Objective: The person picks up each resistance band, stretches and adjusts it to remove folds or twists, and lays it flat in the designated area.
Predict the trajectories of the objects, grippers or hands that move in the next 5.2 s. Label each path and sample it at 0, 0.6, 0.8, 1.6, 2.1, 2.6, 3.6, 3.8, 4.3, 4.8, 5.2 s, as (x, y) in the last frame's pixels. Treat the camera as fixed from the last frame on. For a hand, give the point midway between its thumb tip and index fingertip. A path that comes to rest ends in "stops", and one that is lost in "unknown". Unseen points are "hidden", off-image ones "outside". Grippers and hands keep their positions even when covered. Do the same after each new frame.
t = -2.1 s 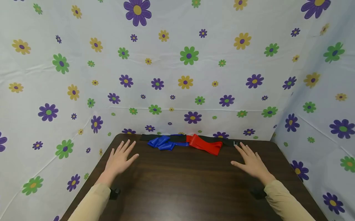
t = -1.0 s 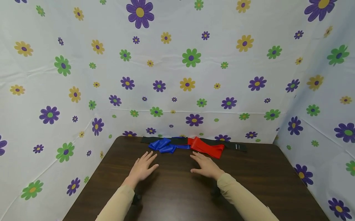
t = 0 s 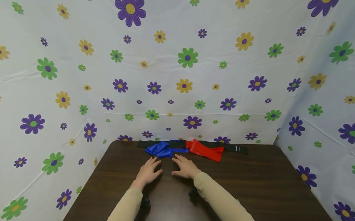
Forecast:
blue resistance band: (159, 149) (159, 149) (159, 149) (162, 152) (166, 163) (179, 175) (191, 184) (191, 184) (187, 189) stops
left hand: (160, 167) (164, 165) (165, 164) (172, 160) (171, 175) (172, 192) (174, 201) (172, 202) (170, 188) (166, 188) (161, 185)
right hand: (171, 167) (168, 164) (167, 162) (171, 161) (168, 163) (176, 159) (210, 162) (214, 162) (212, 176) (212, 173) (210, 175)

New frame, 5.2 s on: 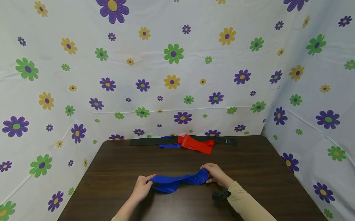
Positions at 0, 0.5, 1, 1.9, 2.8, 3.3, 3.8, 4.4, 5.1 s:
blue resistance band: (179, 182) (177, 182) (178, 181) (177, 184) (177, 188) (177, 187) (172, 182) (166, 180) (166, 180)
left hand: (153, 181) (153, 186) (153, 183) (148, 184) (148, 183) (143, 183) (141, 172) (137, 167) (137, 164)
right hand: (201, 168) (199, 172) (202, 175) (206, 187) (207, 185) (207, 187) (202, 190) (196, 196) (193, 196)

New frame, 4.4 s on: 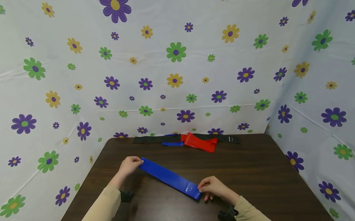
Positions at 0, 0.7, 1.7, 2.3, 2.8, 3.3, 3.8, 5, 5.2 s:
blue resistance band: (169, 177) (169, 177) (164, 176) (160, 176) stops
left hand: (140, 164) (141, 162) (143, 156) (144, 150) (147, 148) (150, 147) (153, 148) (156, 149) (155, 149)
right hand: (198, 193) (196, 194) (183, 198) (169, 203) (162, 208) (158, 209) stops

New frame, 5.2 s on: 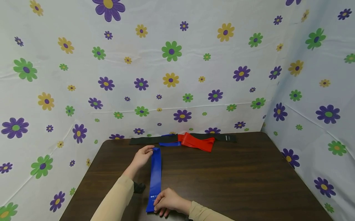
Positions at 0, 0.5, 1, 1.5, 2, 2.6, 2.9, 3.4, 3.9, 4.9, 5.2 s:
right hand: (153, 212) (153, 212) (153, 212) (154, 212) (153, 212) (153, 213) (151, 214) (151, 214) (148, 214) stops

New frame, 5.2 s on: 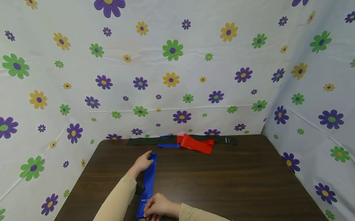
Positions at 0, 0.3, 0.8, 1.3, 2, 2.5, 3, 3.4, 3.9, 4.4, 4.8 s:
black resistance band: (153, 141) (153, 141) (153, 141) (153, 141) (153, 141) (153, 141) (151, 141) (146, 143) (144, 143) (149, 144) (145, 138)
left hand: (151, 157) (151, 157) (149, 159) (149, 158) (151, 159) (152, 164) (152, 166) (154, 159) (152, 154) (148, 142) (142, 136)
right hand: (143, 219) (143, 220) (156, 210) (171, 172) (174, 150) (171, 147) (171, 144) (163, 149) (153, 157) (151, 147) (148, 137)

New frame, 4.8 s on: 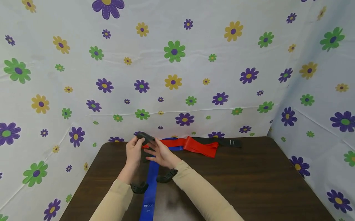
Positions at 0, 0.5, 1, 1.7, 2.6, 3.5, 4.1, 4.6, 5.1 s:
black resistance band: (147, 141) (160, 141) (173, 153) (179, 165) (182, 176) (178, 180) (174, 181) (170, 181) (169, 184)
left hand: (144, 140) (150, 144) (154, 165) (153, 175) (151, 172) (151, 162) (151, 158) (151, 155) (154, 154)
right hand: (150, 140) (164, 134) (190, 144) (207, 155) (210, 178) (205, 194) (197, 205) (188, 208) (180, 218)

